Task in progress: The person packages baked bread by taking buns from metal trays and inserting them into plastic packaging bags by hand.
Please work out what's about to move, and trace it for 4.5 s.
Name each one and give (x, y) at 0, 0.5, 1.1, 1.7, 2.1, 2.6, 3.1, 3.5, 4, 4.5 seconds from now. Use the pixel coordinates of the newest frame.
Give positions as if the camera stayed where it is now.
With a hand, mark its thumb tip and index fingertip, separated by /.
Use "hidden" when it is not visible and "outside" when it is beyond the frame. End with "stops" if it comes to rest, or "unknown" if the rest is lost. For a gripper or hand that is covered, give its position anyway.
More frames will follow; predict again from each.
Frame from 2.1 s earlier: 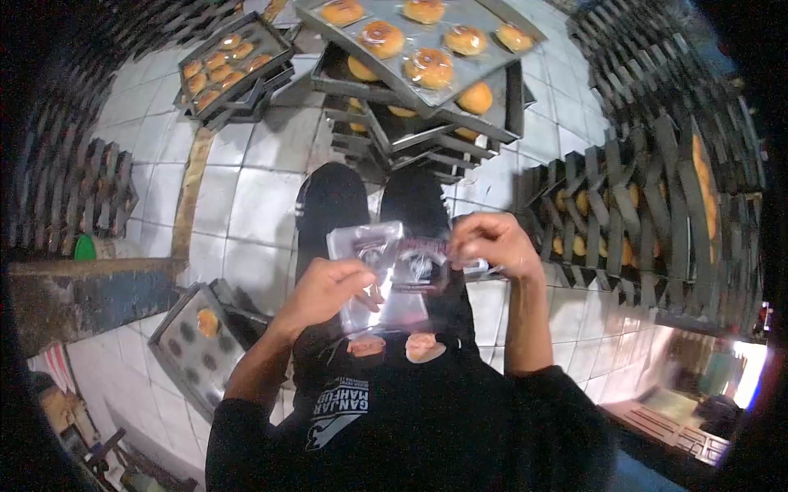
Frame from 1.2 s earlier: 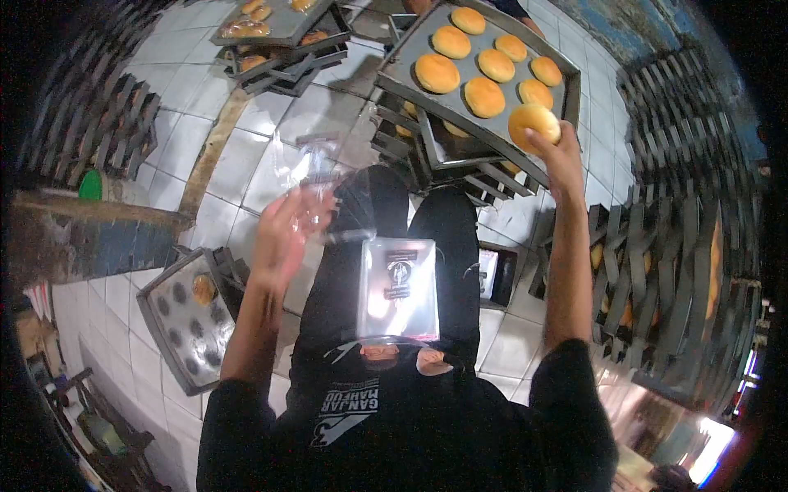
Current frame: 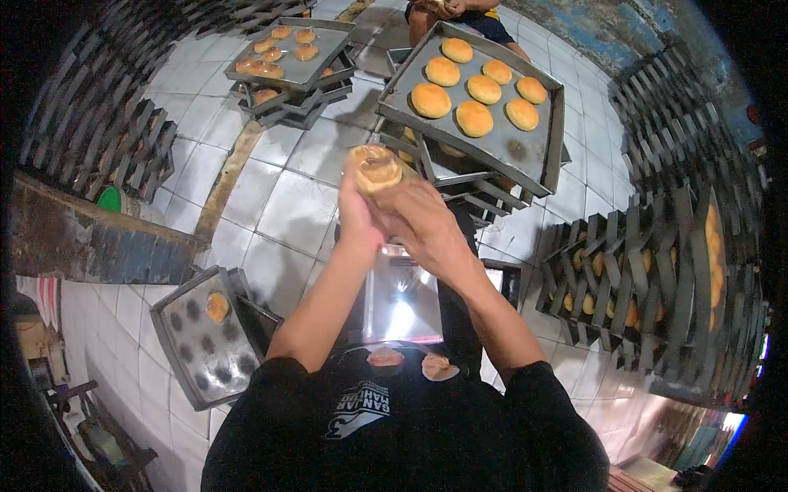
round golden bun: (374, 170) (375, 180) (393, 219) (376, 229) (529, 141) stops
round golden bun: (474, 118) (474, 118) (474, 118) (474, 118) (474, 118) (474, 118) (466, 122) (411, 204) (369, 185) (370, 175)
clear printed plastic bag: (376, 170) (376, 185) (394, 214) (377, 229) (529, 140) stops
clear printed plastic bag: hidden hidden hidden hidden (408, 290) (415, 259) (341, 178) (383, 172) (371, 181) (370, 178)
left hand: (353, 158)/(385, 153) (333, 165)/(367, 158) (365, 186)/(381, 184) (339, 217)/(349, 226) (400, 225)/(397, 202) (388, 256)/(393, 255) (324, 195)/(338, 198) (380, 156)/(385, 161) (356, 196)/(375, 184) (330, 163)/(366, 157)
right hand: (390, 221)/(378, 200) (370, 256)/(382, 255) (409, 191)/(411, 192) (408, 237)/(408, 251) (522, 200)/(532, 190) (457, 204)/(458, 192) (461, 127)/(480, 114) (420, 224)/(422, 201) (383, 229)/(372, 189) (369, 288)/(370, 283)

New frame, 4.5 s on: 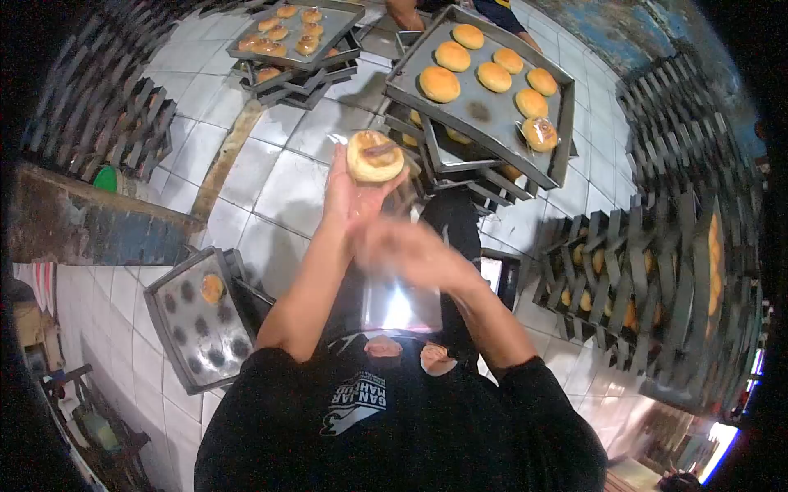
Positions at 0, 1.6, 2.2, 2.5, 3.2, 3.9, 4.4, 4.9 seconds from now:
round golden bun: (374, 156) (401, 190) (487, 113) stops
round golden bun: (440, 84) (440, 84) (440, 84) (440, 84) (443, 109) (378, 179) (359, 158) (349, 163)
clear printed plastic bag: (374, 160) (401, 190) (487, 113) stops
clear printed plastic bag: hidden (402, 275) (411, 273) (386, 172) (341, 155) (363, 156) (359, 157) (350, 170)
left hand: (334, 142)/(372, 137) (357, 179)/(365, 181) (393, 284)/(405, 268) (363, 205)/(371, 207) (326, 154)/(335, 160) (350, 162)/(379, 161) (308, 145)/(364, 136) (310, 149)/(352, 141)
right hand: (372, 275)/(374, 270) (431, 203)/(421, 213) (447, 273)/(446, 251) (503, 116)/(515, 107) (433, 117)/(445, 96) (385, 219)/(376, 177) (376, 208)/(360, 186) (383, 284)/(386, 269)

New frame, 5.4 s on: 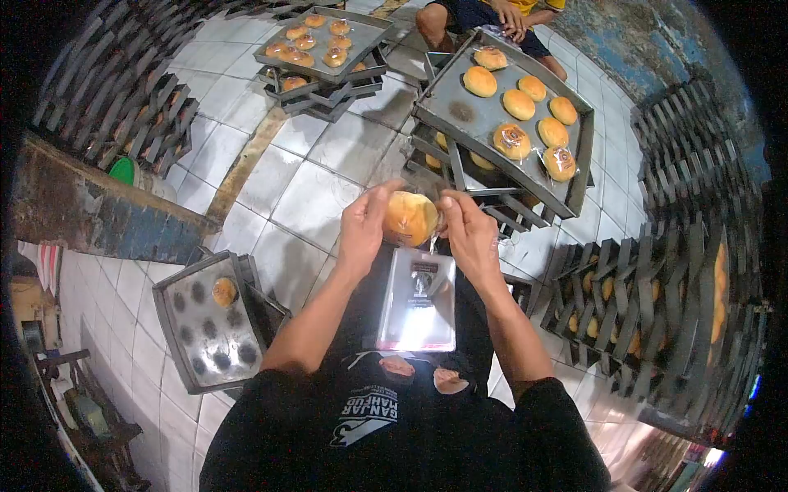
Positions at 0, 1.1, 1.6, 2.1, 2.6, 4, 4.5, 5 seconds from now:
round golden bun: (410, 218) (421, 216) (465, 114) stops
round golden bun: (479, 81) (479, 81) (479, 81) (479, 81) (471, 81) (392, 166) (374, 183) (397, 226)
clear printed plastic bag: (410, 214) (421, 215) (465, 114) stops
clear printed plastic bag: hidden (422, 298) (422, 298) (414, 194) (404, 185) (393, 168) (376, 190) (399, 226)
left hand: (381, 187)/(399, 187) (384, 212)/(392, 209) (401, 301)/(412, 275) (404, 214)/(412, 220) (395, 204)/(405, 205) (367, 163)/(405, 156) (336, 172)/(374, 164) (374, 197)/(408, 200)
right hand: (446, 202)/(447, 196) (456, 231)/(443, 232) (449, 291)/(451, 263) (509, 99)/(513, 105) (467, 83)/(483, 67) (414, 216)/(405, 190) (399, 258)/(407, 259) (422, 244)/(429, 230)

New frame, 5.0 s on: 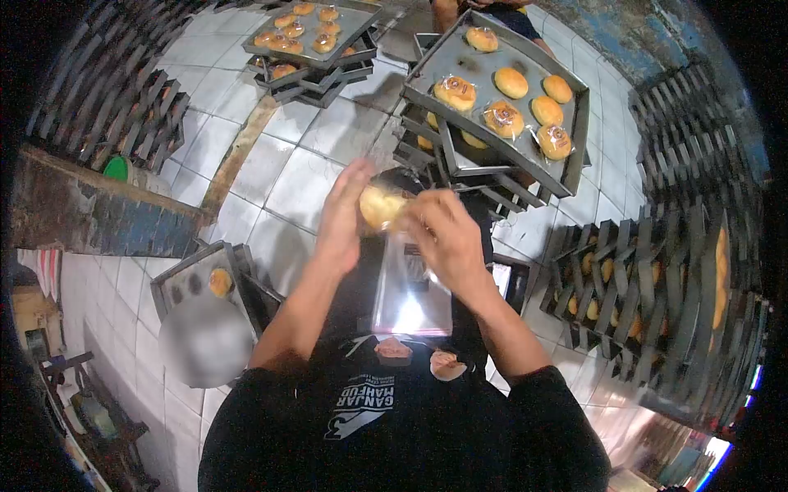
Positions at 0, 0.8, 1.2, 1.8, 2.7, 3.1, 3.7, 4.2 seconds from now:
round golden bun: (385, 205) (397, 197) (464, 62) stops
round golden bun: (511, 82) (511, 82) (511, 82) (511, 82) (422, 194) (391, 187) (387, 143) (384, 202)
clear printed plastic bag: (388, 205) (397, 197) (464, 62) stops
clear printed plastic bag: hidden (416, 277) (416, 277) (411, 176) (393, 152) (387, 159) (389, 148) (386, 202)
left hand: (359, 176)/(395, 178) (359, 192)/(365, 197) (411, 239)/(412, 201) (399, 208)/(405, 218) (386, 142)/(393, 148) (374, 158)/(400, 156) (350, 134)/(396, 127) (348, 166)/(381, 166)
right hand: (409, 221)/(415, 207) (427, 212)/(422, 231) (447, 194)/(455, 168) (517, 98)/(512, 95) (437, 200)/(450, 165) (403, 220)/(398, 190) (402, 211)/(399, 202) (403, 223)/(411, 194)

